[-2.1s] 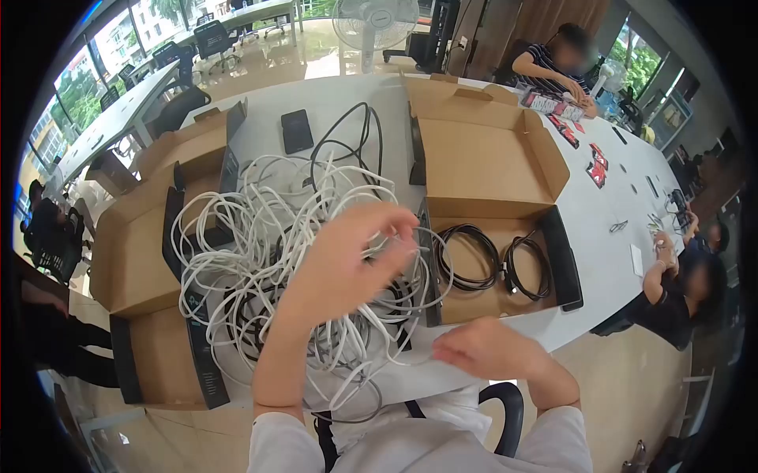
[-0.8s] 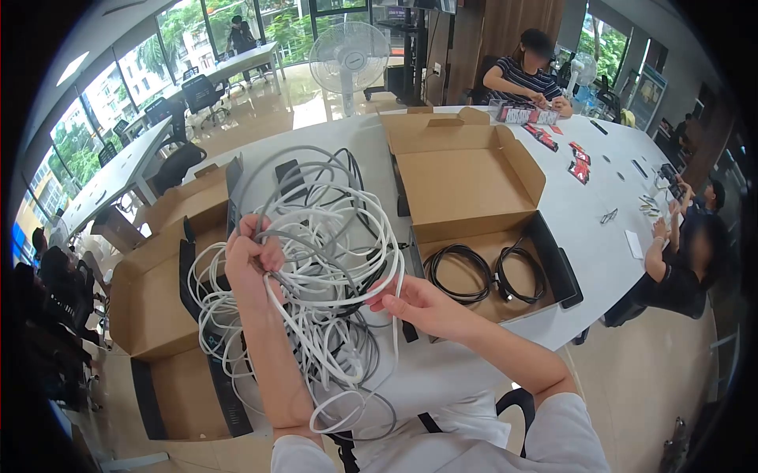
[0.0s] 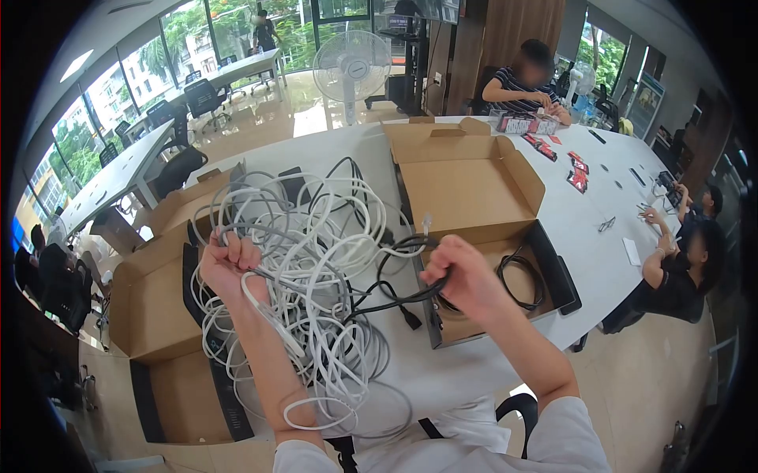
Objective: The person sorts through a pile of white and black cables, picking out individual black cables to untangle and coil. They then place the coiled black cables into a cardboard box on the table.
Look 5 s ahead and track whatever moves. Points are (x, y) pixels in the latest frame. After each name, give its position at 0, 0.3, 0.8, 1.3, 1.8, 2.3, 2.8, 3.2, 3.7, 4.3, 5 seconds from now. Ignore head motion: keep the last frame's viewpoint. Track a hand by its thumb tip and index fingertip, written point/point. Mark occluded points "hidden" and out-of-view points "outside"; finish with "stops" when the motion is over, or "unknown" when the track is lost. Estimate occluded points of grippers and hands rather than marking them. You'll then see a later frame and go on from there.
black power cord: (405, 278) (462, 233) (488, 253) (514, 233) (602, 240) (630, 285) (585, 302) (572, 318) (545, 370) (540, 370) (488, 298)
tangle of white and gray cables: (302, 278) (294, 278) (307, 288) (315, 296) (310, 295) (320, 295) (328, 284) stops
left hand: (225, 246)/(222, 232) (214, 249)/(209, 235) (273, 240)/(277, 222) (311, 243)/(306, 232) (295, 238)/(294, 231) (331, 264)/(319, 233) (403, 409)/(419, 364) (405, 385)/(408, 374) (541, 424)/(552, 415) (505, 369)/(498, 349) (348, 306)/(360, 250)
right hand: (446, 245)/(452, 253) (527, 213)/(530, 213) (545, 218)/(544, 212) (582, 200)/(577, 194) (668, 217)/(666, 211) (681, 250)/(678, 243) (632, 261)/(626, 259) (616, 283)/(614, 284) (554, 365)/(542, 345) (558, 386)/(535, 385) (534, 286)/(528, 279)

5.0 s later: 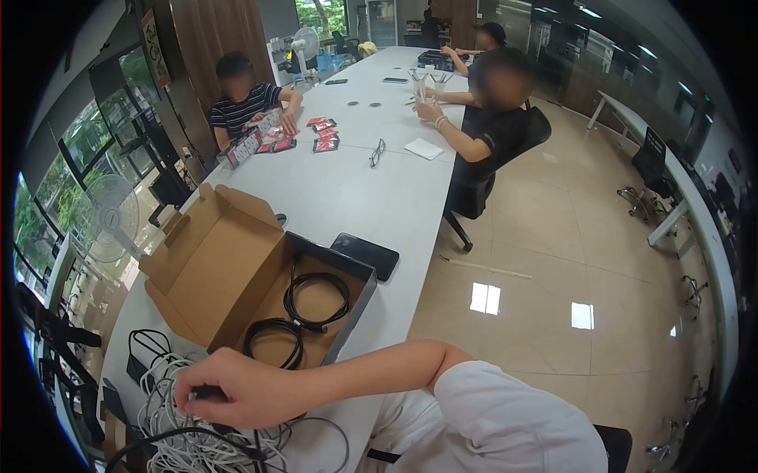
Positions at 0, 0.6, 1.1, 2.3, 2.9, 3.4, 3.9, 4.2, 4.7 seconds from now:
black power cord: (195, 430) (206, 425) (219, 414) (147, 438) hidden hidden (111, 401) (123, 406) (146, 435)
left hand: outside/(122, 462) (164, 446)/(157, 432) (221, 408)/(213, 402) (120, 466)/(137, 472) unknown
right hand: (195, 410)/(190, 405) (156, 364)/(150, 357) (176, 376)/(167, 371) (205, 432)/(189, 408) unknown

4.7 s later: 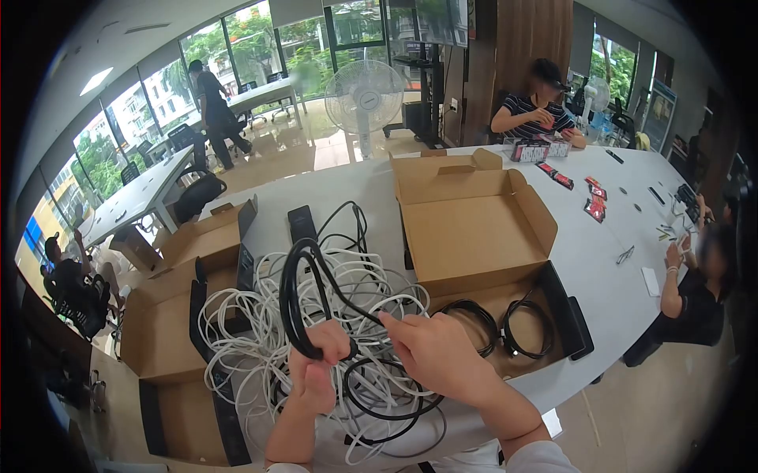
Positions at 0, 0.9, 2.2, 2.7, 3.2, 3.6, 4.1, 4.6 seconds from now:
black power cord: (326, 313) (366, 313) (380, 324) (408, 343) (405, 352) (438, 366) (382, 328) (389, 307)
left hand: (311, 372)/(324, 359) (404, 357)/(377, 327) (329, 338)/(332, 333) (341, 357)/(342, 382) (338, 341)/(379, 351) (369, 369)/(416, 361) (307, 304)/(321, 333) (324, 294)/(343, 319)
right hand: (398, 342)/(385, 319) (391, 374)/(384, 358) (422, 346)/(408, 314) (419, 317)/(430, 290) (414, 337)/(404, 345) (423, 358)/(413, 368) (405, 331)/(409, 303) (422, 284)/(409, 291)

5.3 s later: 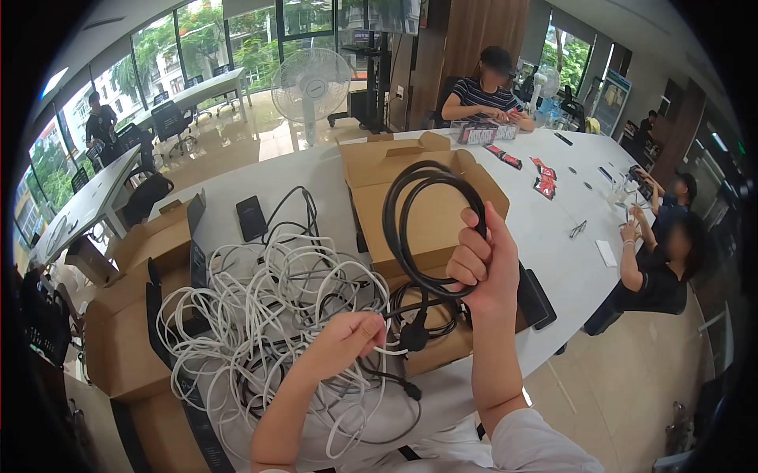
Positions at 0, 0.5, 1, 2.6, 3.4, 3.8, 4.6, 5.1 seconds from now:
black power cord: (432, 236) (397, 271) (421, 265) (367, 307) (358, 307) (348, 314) (359, 330) (347, 343)
left hand: (381, 322)/(382, 335) (313, 314)/(343, 272) (321, 310)/(315, 307) (270, 301)/(283, 331) (254, 294)/(271, 331) (302, 327)/(275, 287) (272, 315)/(277, 349) (258, 315)/(261, 304)
right hand: (490, 208)/(475, 222) (453, 226)/(435, 254) (490, 223)/(468, 251) (426, 282)/(441, 247) (383, 368)/(372, 317) (366, 340)/(371, 318) (374, 312)/(395, 260) (376, 353)/(358, 294)

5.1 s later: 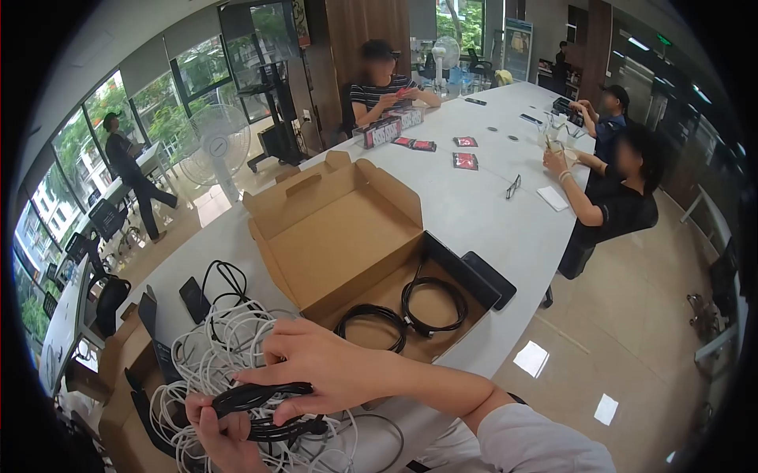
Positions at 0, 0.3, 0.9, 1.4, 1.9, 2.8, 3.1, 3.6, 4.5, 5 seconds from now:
black power cord: (267, 410) (266, 395) (260, 401) (312, 338) (416, 266) (328, 343) (325, 352) (327, 351) (333, 359) (326, 354)
left hand: (195, 404)/(197, 393) (234, 399)/(218, 392) (226, 386)/(215, 376) (273, 393)/(238, 348) (327, 408)/(322, 377) (339, 399)/(332, 369) (334, 401)/(314, 375) (332, 396)/(307, 370) (339, 403)/(314, 381) (329, 399)/(306, 370)
right hand: (285, 417)/(242, 373) (287, 380)/(262, 343) (296, 396)/(286, 374) (351, 315)/(349, 289) (442, 281)/(420, 265) (371, 357)/(358, 349) (365, 364)/(355, 353) (366, 362)/(356, 349) (368, 360)/(365, 349) (370, 362)/(365, 344)

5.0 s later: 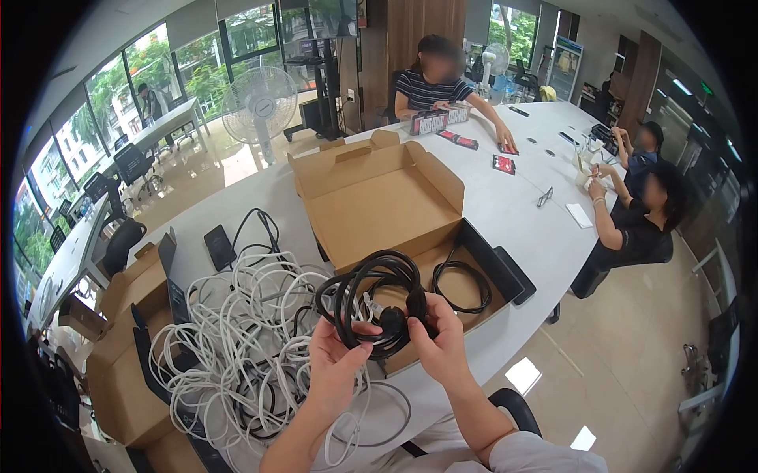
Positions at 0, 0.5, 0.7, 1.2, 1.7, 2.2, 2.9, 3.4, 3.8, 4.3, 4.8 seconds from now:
black power cord: (373, 305) (362, 310) (359, 318) (379, 310) (392, 306) (383, 316) (373, 313) (400, 306) (403, 290) (270, 385) (147, 462)
left hand: (369, 349)/(352, 317) (347, 355)/(335, 315) (353, 360)/(340, 323) (351, 336)/(349, 312) (341, 330)/(354, 302) (368, 342)/(359, 315) (354, 343)/(346, 307) (377, 341)/(378, 308) (407, 362)/(380, 311) (292, 444)/(264, 424) outside
right hand: (411, 320)/(410, 302) (402, 330)/(399, 307) (397, 341)/(389, 312) (408, 339)/(401, 309) (420, 334)/(411, 302) (415, 340)/(407, 315) (405, 356)/(402, 329) (443, 331)/(433, 312) (438, 336)/(436, 309) (328, 427)/(312, 401) (307, 443)/(289, 434)

